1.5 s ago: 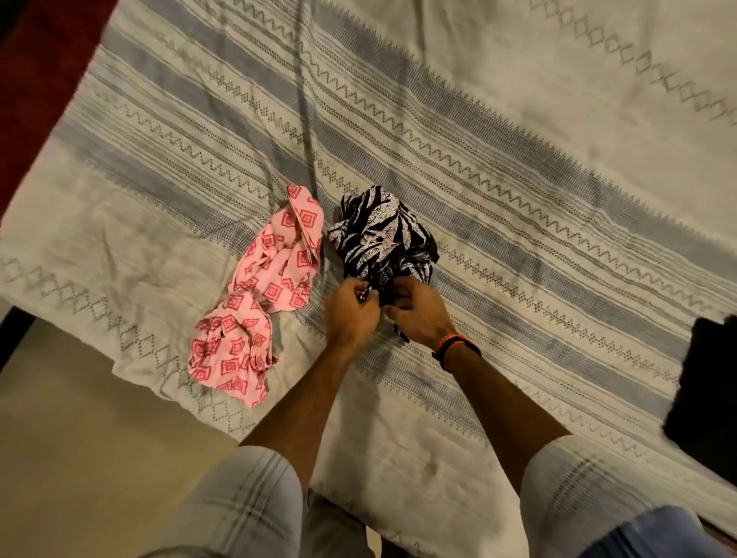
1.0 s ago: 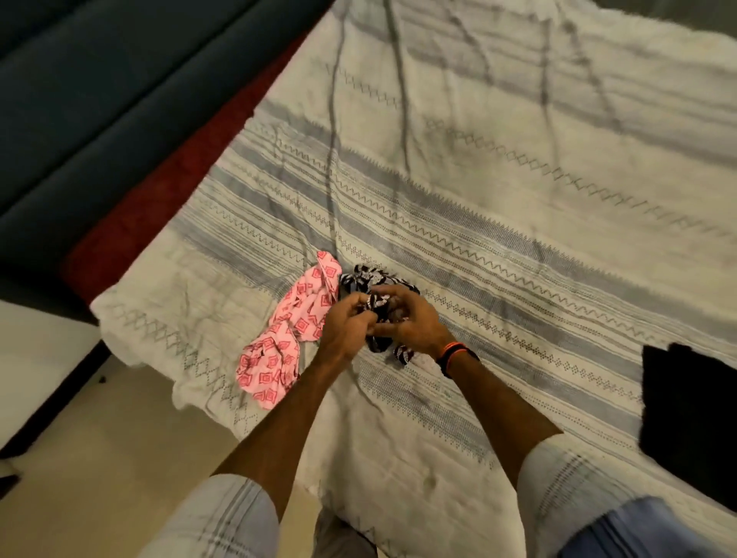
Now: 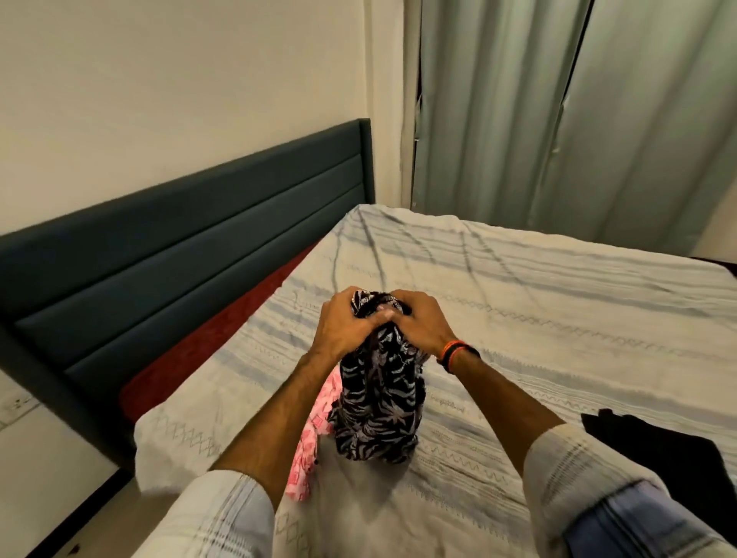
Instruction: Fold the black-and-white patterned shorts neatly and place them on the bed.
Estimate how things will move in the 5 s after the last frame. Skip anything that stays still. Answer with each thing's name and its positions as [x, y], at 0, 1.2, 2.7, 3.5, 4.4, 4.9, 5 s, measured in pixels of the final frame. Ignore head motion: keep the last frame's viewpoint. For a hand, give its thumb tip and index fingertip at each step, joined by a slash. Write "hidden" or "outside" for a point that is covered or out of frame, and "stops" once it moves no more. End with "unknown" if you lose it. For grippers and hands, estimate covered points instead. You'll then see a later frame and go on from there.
black-and-white leaf-patterned shorts: [380, 385] [548, 356] [572, 407] [550, 398] [567, 368] [590, 298] [587, 299]
left hand: [391, 309]/[372, 304] [477, 215]/[480, 229] [575, 237]/[576, 255] [554, 279]/[542, 250] [564, 200]/[546, 204] [583, 83]/[582, 78] [578, 102]/[575, 100]
right hand: [382, 306]/[385, 315] [626, 260]/[626, 249] [561, 217]/[566, 237] [560, 233]/[558, 236] [642, 174]/[639, 167] [717, 45]/[708, 62] [696, 74]/[706, 94]

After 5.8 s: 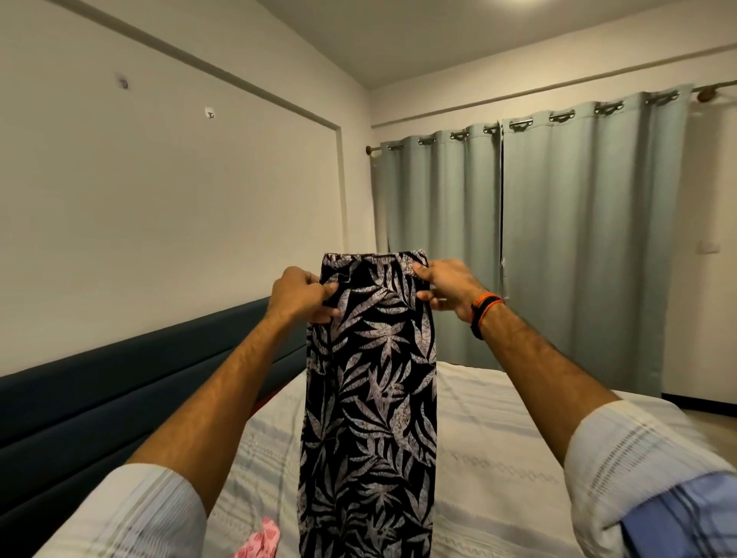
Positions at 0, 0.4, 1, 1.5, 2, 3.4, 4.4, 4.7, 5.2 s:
black-and-white leaf-patterned shorts: [371, 408] [383, 423] [367, 409] [355, 308] [368, 433] outside outside outside outside
left hand: [337, 285]/[328, 291] [341, 303]/[334, 315] [342, 334]/[336, 347] [330, 242]/[327, 242] [341, 437]/[334, 444] outside outside outside outside
right hand: [414, 266]/[413, 274] [419, 284]/[419, 292] [394, 320]/[394, 328] [388, 235]/[386, 238] [406, 416]/[412, 428] outside outside outside outside

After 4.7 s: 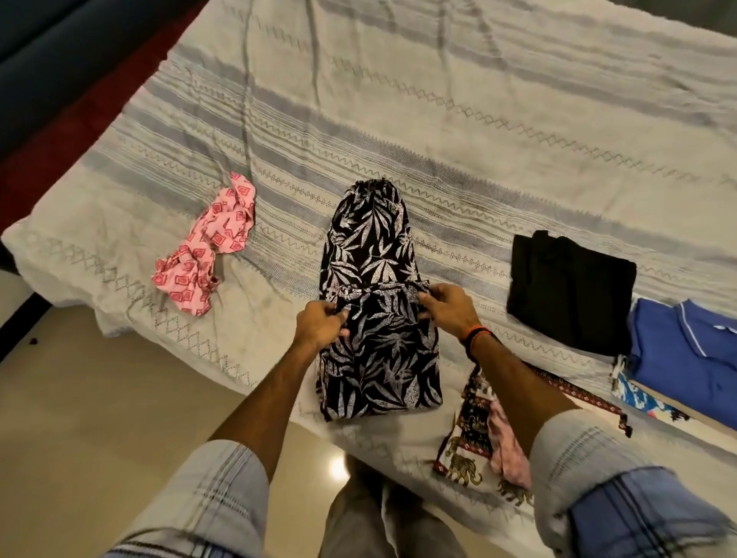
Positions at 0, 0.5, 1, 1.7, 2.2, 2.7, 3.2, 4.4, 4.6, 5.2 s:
black-and-white leaf-patterned shorts: [375, 305] [373, 291] [373, 290] [384, 311] [398, 337] [385, 284] [378, 263] stops
left hand: [347, 312]/[337, 312] [356, 352]/[342, 343] [349, 390]/[309, 381] [349, 394]/[340, 402] [346, 387]/[327, 372] [332, 271]/[331, 269] [331, 228]/[327, 229] [383, 288]/[352, 259] [377, 257]/[357, 232] [375, 265]/[352, 240]
right hand: [420, 294]/[424, 295] [406, 347]/[411, 342] [414, 383]/[436, 376] [442, 388]/[455, 380] [472, 375]/[490, 354] [446, 266]/[448, 264] [423, 221]/[426, 220] [378, 279]/[395, 253] [379, 252]/[391, 229] [379, 259]/[393, 235]

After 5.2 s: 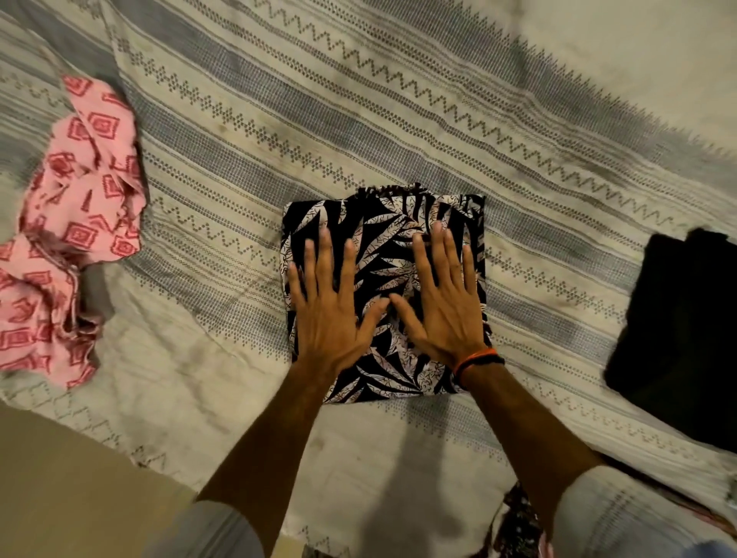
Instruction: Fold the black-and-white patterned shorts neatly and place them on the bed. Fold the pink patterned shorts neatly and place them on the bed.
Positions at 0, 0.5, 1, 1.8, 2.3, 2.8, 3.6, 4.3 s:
black-and-white leaf-patterned shorts: [386, 293] [384, 300] [388, 308] outside outside outside outside outside
left hand: [385, 296]/[344, 244] [383, 327]/[354, 281] [347, 305]/[304, 297] [436, 462]/[398, 408] outside outside outside outside
right hand: [393, 289]/[422, 235] [394, 319]/[416, 267] [430, 285]/[464, 273] [556, 486]/[566, 443] outside outside outside outside

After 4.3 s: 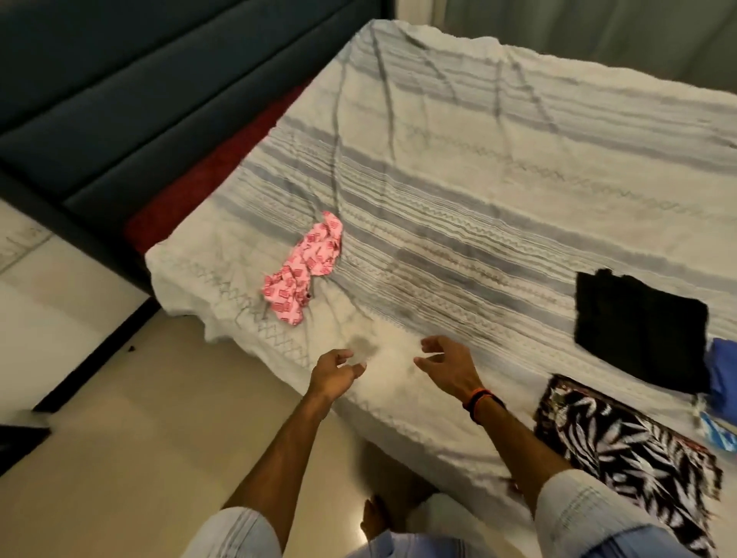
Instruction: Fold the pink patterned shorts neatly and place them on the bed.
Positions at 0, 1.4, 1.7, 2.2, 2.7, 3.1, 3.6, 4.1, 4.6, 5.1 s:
pink diamond-patterned shorts: [303, 267] [310, 262] [303, 263] [295, 249] [294, 249] [302, 222] [383, 222] [521, 190] [565, 148] [534, 196]
left hand: [363, 365]/[353, 355] [288, 269]/[286, 267] [285, 270]/[282, 266] [268, 234]/[269, 234] [262, 203]/[260, 202] [244, 140]/[243, 141] [336, 67]/[319, 67] outside outside outside
right hand: [416, 358]/[423, 345] [297, 266]/[303, 266] [283, 264]/[288, 263] [281, 239]/[290, 230] [278, 194]/[272, 191] [300, 150]/[305, 148] [481, 77]/[481, 80] outside outside outside

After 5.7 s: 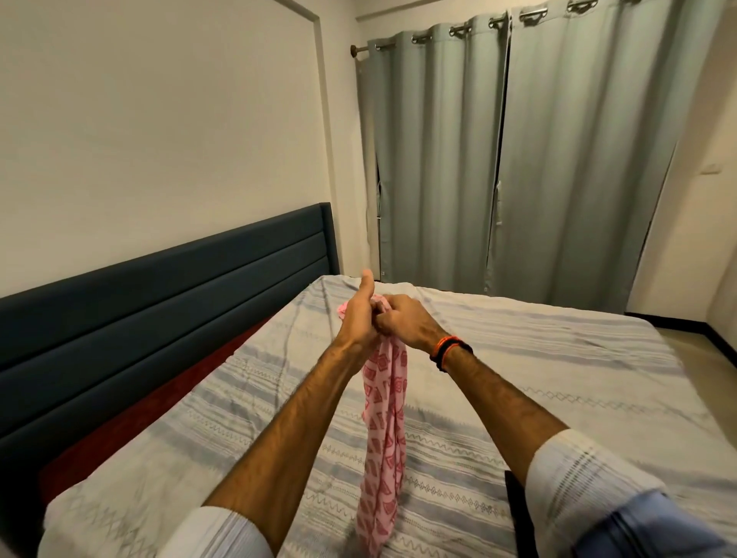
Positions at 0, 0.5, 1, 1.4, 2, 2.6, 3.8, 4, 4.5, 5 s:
pink diamond-patterned shorts: [383, 420] [383, 417] [370, 409] [355, 416] [382, 401] [380, 412] [409, 521] outside outside outside
left hand: [367, 271]/[402, 302] [365, 324]/[350, 317] [361, 308]/[356, 314] [355, 304]/[345, 305] [358, 318]/[351, 328] [359, 308]/[353, 318] [381, 534]/[373, 544] outside outside outside
right hand: [377, 315]/[370, 322] [379, 307]/[379, 318] [399, 302]/[400, 309] [400, 301]/[404, 311] [415, 304]/[416, 328] [404, 297]/[409, 318] [446, 503]/[466, 540] outside outside outside

